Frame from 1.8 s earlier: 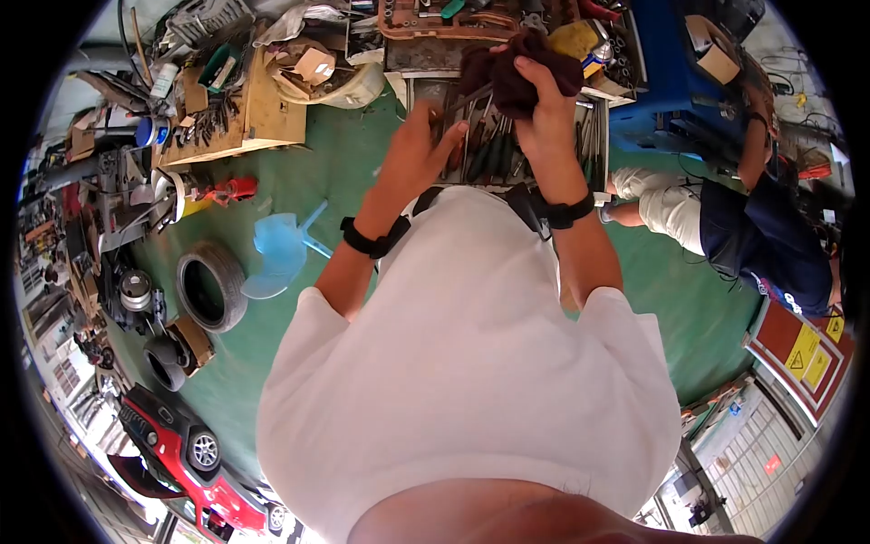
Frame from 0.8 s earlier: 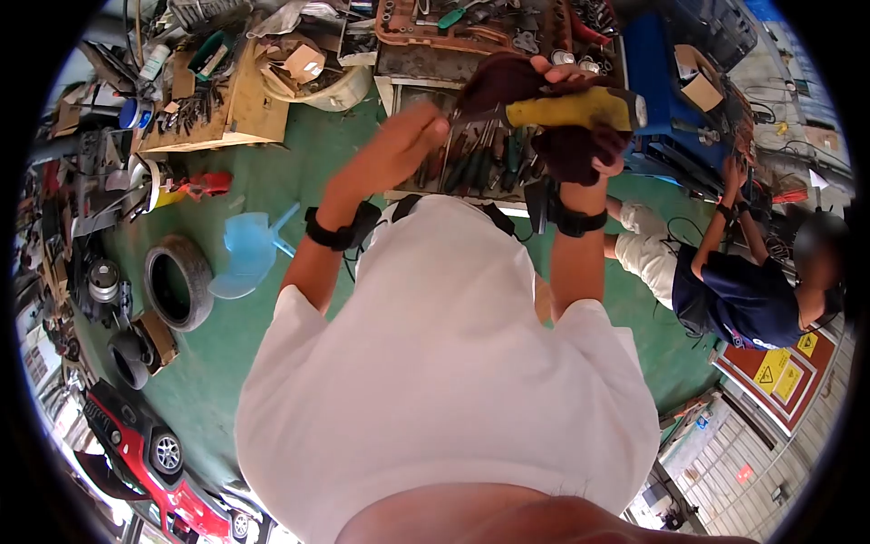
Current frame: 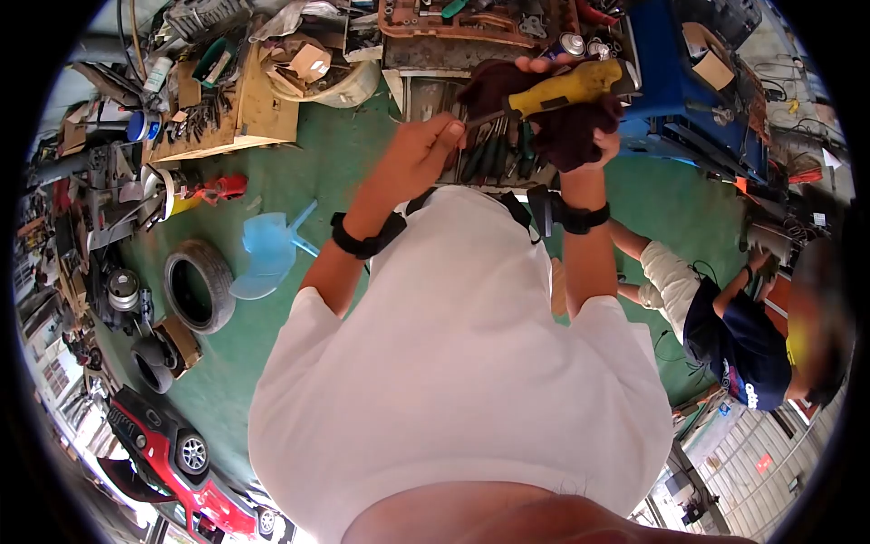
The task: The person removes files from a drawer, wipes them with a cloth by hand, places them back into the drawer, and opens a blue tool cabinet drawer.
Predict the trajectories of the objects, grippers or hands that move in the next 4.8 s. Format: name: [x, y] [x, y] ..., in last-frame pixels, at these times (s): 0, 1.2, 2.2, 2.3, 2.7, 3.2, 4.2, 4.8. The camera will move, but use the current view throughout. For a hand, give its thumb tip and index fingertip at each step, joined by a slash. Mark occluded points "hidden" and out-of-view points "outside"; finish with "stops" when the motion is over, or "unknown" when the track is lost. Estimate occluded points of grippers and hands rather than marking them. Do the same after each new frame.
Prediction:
long yellow-handled screwdriver-like tool: [514, 106] [455, 140] [482, 124] [476, 121] [420, 185] [409, 220] [498, 195] [549, 233]
dark maroon cloth: [555, 122] [528, 122] [640, 139] [653, 123] [452, 156] [405, 175] [505, 155] [564, 205]
left hand: [463, 127]/[462, 145] [465, 140]/[434, 150] [460, 149]/[430, 165] [454, 147]/[427, 166] [422, 187]/[399, 197] [393, 231]/[381, 240] [495, 220]/[485, 240] [550, 251]/[526, 271]
right hand: [602, 130]/[556, 53] [533, 150]/[534, 113] [637, 139]/[651, 122] [629, 130]/[651, 111] [456, 165]/[449, 129] [411, 176]/[407, 159] [595, 175]/[581, 164] [584, 217]/[564, 197]

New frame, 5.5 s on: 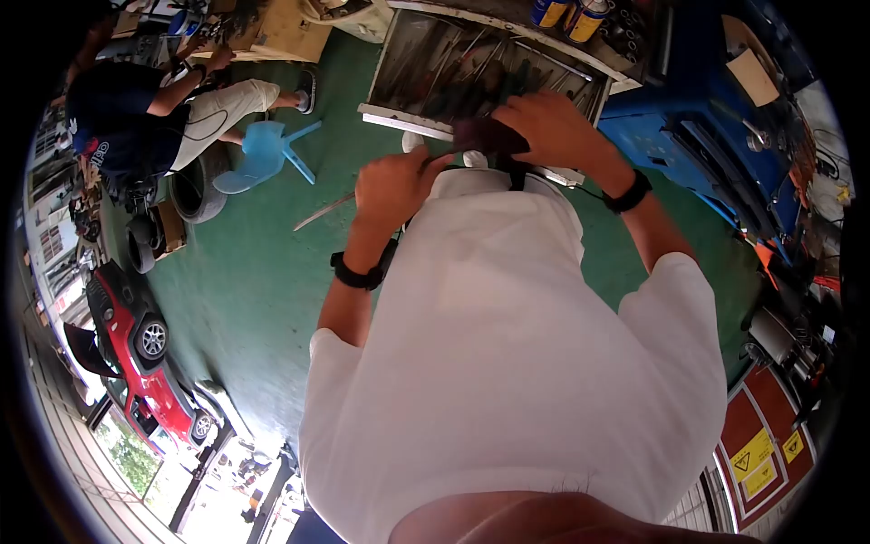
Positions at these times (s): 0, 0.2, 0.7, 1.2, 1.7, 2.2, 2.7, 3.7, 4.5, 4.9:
long yellow-handled screwdriver-like tool: [443, 155] [467, 160] [441, 168] [439, 165] [434, 111] [468, 132] [470, 157] [396, 141] [423, 224] [518, 213]
dark maroon cloth: [487, 137] [517, 152] [478, 151] [484, 147] [541, 104] [521, 122] [502, 148] [611, 214] [455, 226] [561, 190]
left hand: [447, 160]/[419, 170] [451, 174]/[421, 183] [455, 172]/[432, 172] [446, 170]/[419, 174] [410, 143]/[403, 165] [441, 158]/[422, 171] [446, 173]/[424, 185] [375, 171]/[366, 187] [406, 232]/[391, 233] [494, 229]/[475, 233]
right hand: [517, 148]/[503, 119] [535, 167]/[520, 130] [496, 170]/[472, 138] [545, 152]/[493, 138] [551, 110]/[555, 72] [532, 86]/[531, 62] [538, 164]/[509, 145] [608, 230]/[615, 209] [467, 231]/[441, 197] [577, 207]/[562, 167]

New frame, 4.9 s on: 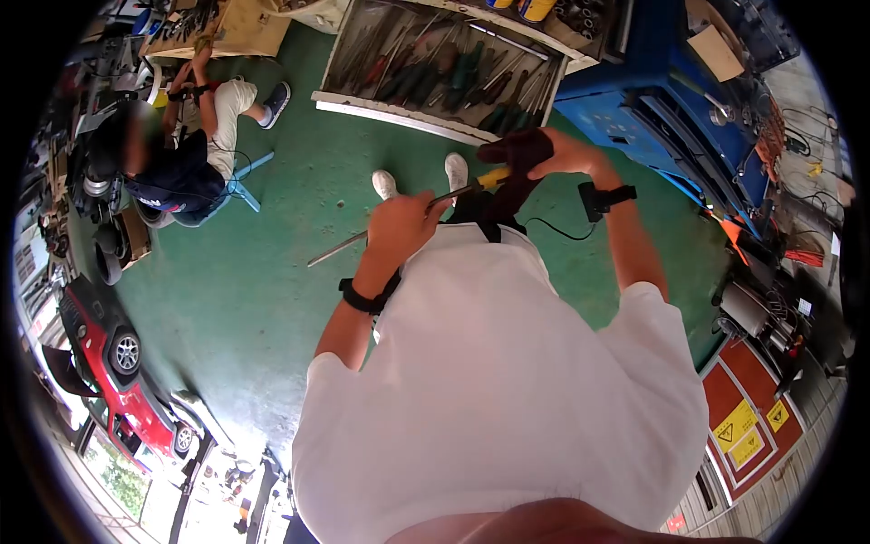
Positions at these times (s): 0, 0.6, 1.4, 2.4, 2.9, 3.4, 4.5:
long yellow-handled screwdriver-like tool: [470, 188] [519, 191] [420, 191] [425, 200] [419, 191] [450, 179] [551, 115]
dark maroon cloth: [514, 163] [561, 177] [510, 166] [456, 173] [473, 150] [486, 172] [604, 152]
left hand: [445, 205]/[427, 210] [489, 197]/[466, 198] [400, 216]/[383, 229] [416, 211]/[397, 222] [399, 214]/[381, 227] [444, 185]/[421, 190] [506, 111]/[475, 120]
right hand: [531, 178]/[515, 141] [597, 169]/[544, 155] [510, 182]/[493, 136] [476, 194]/[445, 171] [483, 169]/[469, 144] [500, 193]/[480, 156] [654, 146]/[617, 108]

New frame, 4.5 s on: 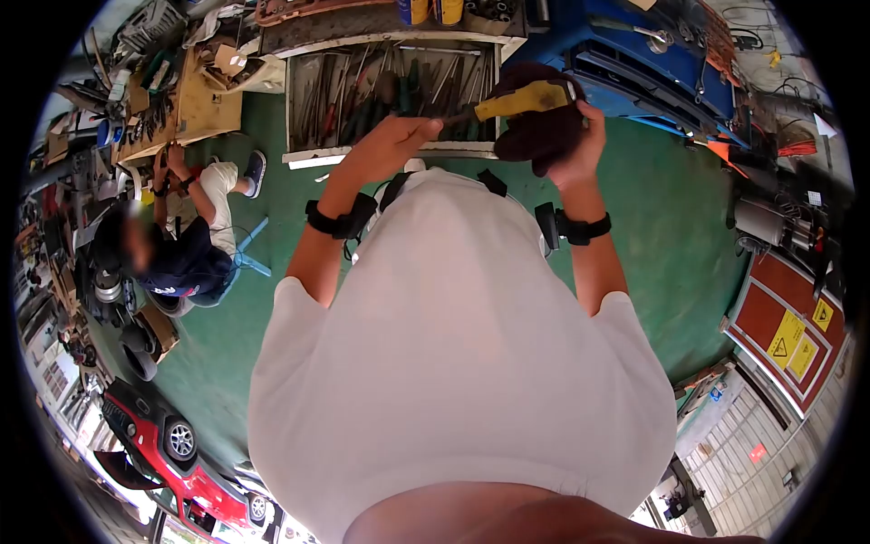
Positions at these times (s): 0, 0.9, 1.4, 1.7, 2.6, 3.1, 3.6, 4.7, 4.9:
long yellow-handled screwdriver-like tool: [478, 112] [459, 147] [443, 161] [441, 165] [488, 125] [519, 88] [502, 94] [422, 125] [431, 107]
dark maroon cloth: [540, 125] [481, 150] [519, 153] [473, 159] [536, 132] [557, 122] [511, 125] [555, 128] [553, 126]
left hand: [438, 124]/[417, 140] [442, 158]/[429, 165] [413, 178]/[397, 192] [432, 165]/[404, 180] [448, 120]/[436, 130] [512, 100]/[500, 101] [497, 108]/[493, 109] [421, 147]/[413, 133] [428, 135]/[422, 119]
right hand: [582, 102]/[538, 80] [504, 152]/[495, 119] [538, 131]/[539, 123] [464, 173]/[464, 148] [522, 124]/[521, 120] [547, 103]/[539, 102] [504, 121]/[494, 116] [564, 121]/[563, 119] [559, 120]/[558, 116]

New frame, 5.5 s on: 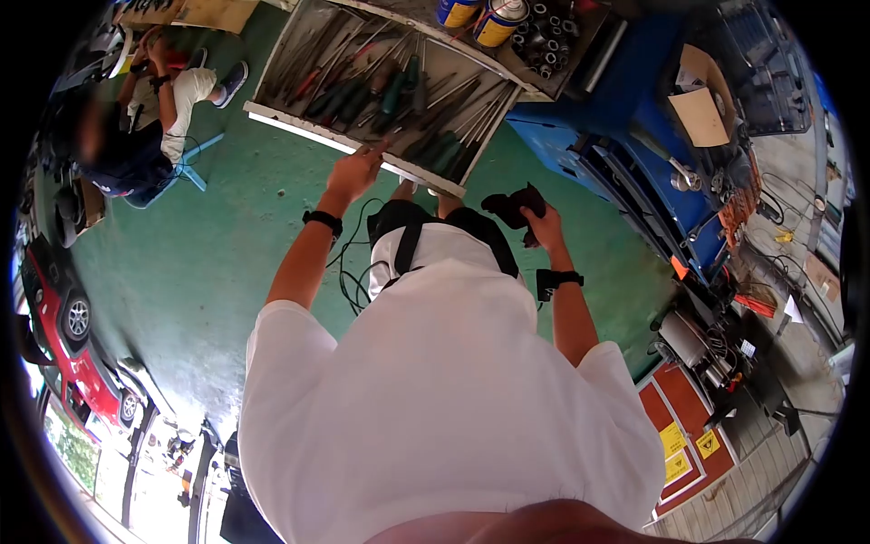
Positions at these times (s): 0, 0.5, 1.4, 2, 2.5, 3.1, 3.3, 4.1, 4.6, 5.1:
long yellow-handled screwdriver-like tool: [402, 133] [432, 121] [438, 100] [426, 115] stops
dark maroon cloth: [515, 208] [521, 217] [496, 195] [580, 202] [568, 196] [602, 223] [591, 218] [617, 261] [627, 232] [625, 228]
blue tool cabinet drawer: [632, 197] [632, 197] [632, 197] [632, 197] [632, 197] [640, 222] [639, 221] [640, 237] [647, 220] [646, 216]
left hand: [380, 163]/[386, 142] [410, 150]/[413, 131] [426, 123]/[422, 117] [380, 159]/[365, 161] [405, 137]/[398, 123] [579, 195]/[596, 181] [579, 196]/[594, 182] [574, 205]/[570, 199] [584, 180]/[583, 172] [583, 180]/[591, 170]
right hand: [522, 208]/[528, 202] [527, 216]/[533, 211] [504, 194]/[515, 191] [596, 198]/[627, 188] [603, 205]/[621, 193] [618, 212]/[627, 201] [614, 223]/[620, 214] [649, 249]/[662, 235] [651, 226]/[663, 212] [650, 223]/[660, 212]

